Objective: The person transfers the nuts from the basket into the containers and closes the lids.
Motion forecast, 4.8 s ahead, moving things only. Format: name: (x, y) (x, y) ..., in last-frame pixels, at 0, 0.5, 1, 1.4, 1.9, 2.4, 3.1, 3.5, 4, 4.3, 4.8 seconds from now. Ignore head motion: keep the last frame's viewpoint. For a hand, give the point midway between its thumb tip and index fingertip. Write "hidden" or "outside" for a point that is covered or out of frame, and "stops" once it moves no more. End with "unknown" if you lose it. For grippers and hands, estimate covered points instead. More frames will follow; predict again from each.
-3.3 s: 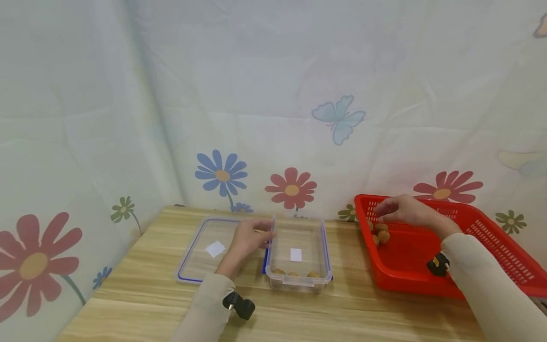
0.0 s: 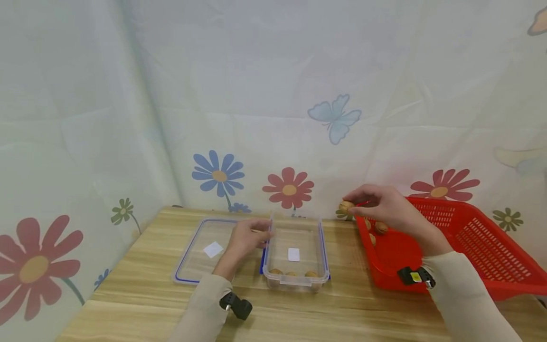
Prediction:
light brown walnut: (345, 207) (324, 217) (305, 230) (293, 238) (284, 248) (281, 257) (281, 264) stops
right hand: (339, 205) (318, 215) (299, 227) (288, 236) (277, 245) (273, 254) (274, 260) (274, 259) (281, 241) (291, 225) (314, 203)

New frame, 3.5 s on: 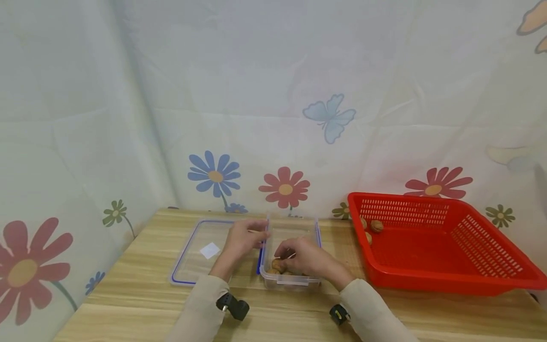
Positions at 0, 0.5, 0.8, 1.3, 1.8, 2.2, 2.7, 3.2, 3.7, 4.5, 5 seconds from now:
right hand: (271, 259) (278, 240) (288, 224) (311, 202) (333, 196) (346, 195) (359, 200) (366, 210) (365, 220) (367, 226) (367, 226)

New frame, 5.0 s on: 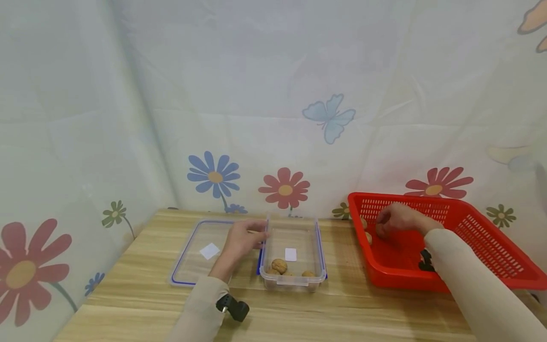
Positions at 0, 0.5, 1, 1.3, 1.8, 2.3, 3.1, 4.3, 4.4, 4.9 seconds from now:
darker brown walnut: (381, 230) (376, 210) (366, 198) (358, 197) (340, 207) (322, 222) (303, 246) (293, 265) stops
right hand: (368, 227) (364, 208) (357, 197) (350, 196) (333, 206) (316, 221) (295, 244) (285, 262) stops

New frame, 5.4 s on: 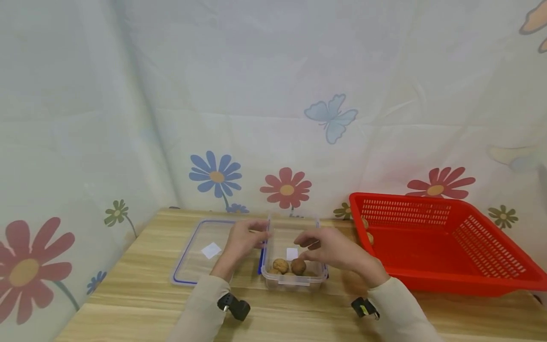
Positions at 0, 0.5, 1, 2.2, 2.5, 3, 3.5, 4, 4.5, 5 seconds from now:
light brown walnut: (370, 238) (370, 238) (370, 238) (370, 238) (370, 238) (370, 238) (373, 241) (375, 243) (374, 232) (376, 213)
right hand: (292, 249) (312, 225) (335, 207) (361, 208) (361, 216) (359, 231) (361, 238) (361, 240) (363, 229) (364, 210)

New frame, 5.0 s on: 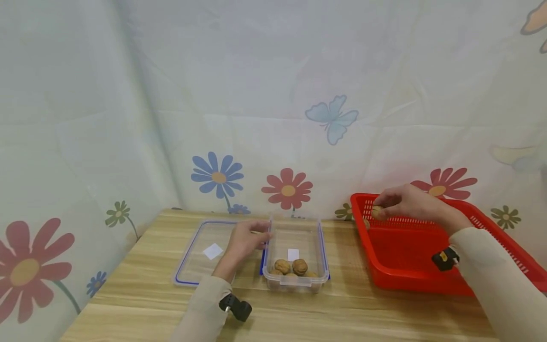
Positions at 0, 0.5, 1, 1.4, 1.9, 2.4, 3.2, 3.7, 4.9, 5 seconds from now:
light brown walnut: (379, 213) (366, 208) (350, 219) (335, 231) (318, 246) (314, 252) (310, 262) (311, 265) (306, 256) (306, 256)
right hand: (366, 210) (356, 207) (343, 217) (328, 230) (311, 244) (306, 251) (302, 259) (303, 261) (315, 239) (317, 236)

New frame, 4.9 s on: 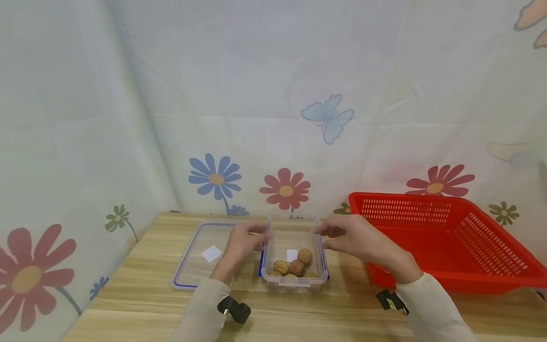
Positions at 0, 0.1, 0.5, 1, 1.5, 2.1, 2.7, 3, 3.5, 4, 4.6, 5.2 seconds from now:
brown walnut: (365, 223) (365, 223) (365, 223) (365, 223) (365, 223) (365, 223) (366, 224) (369, 231) (370, 232) (372, 225) (373, 208) (361, 199)
right hand: (313, 239) (315, 236) (333, 213) (349, 198) (358, 201) (360, 210) (356, 221) (359, 226) (358, 228) (360, 221) (362, 206) (352, 196)

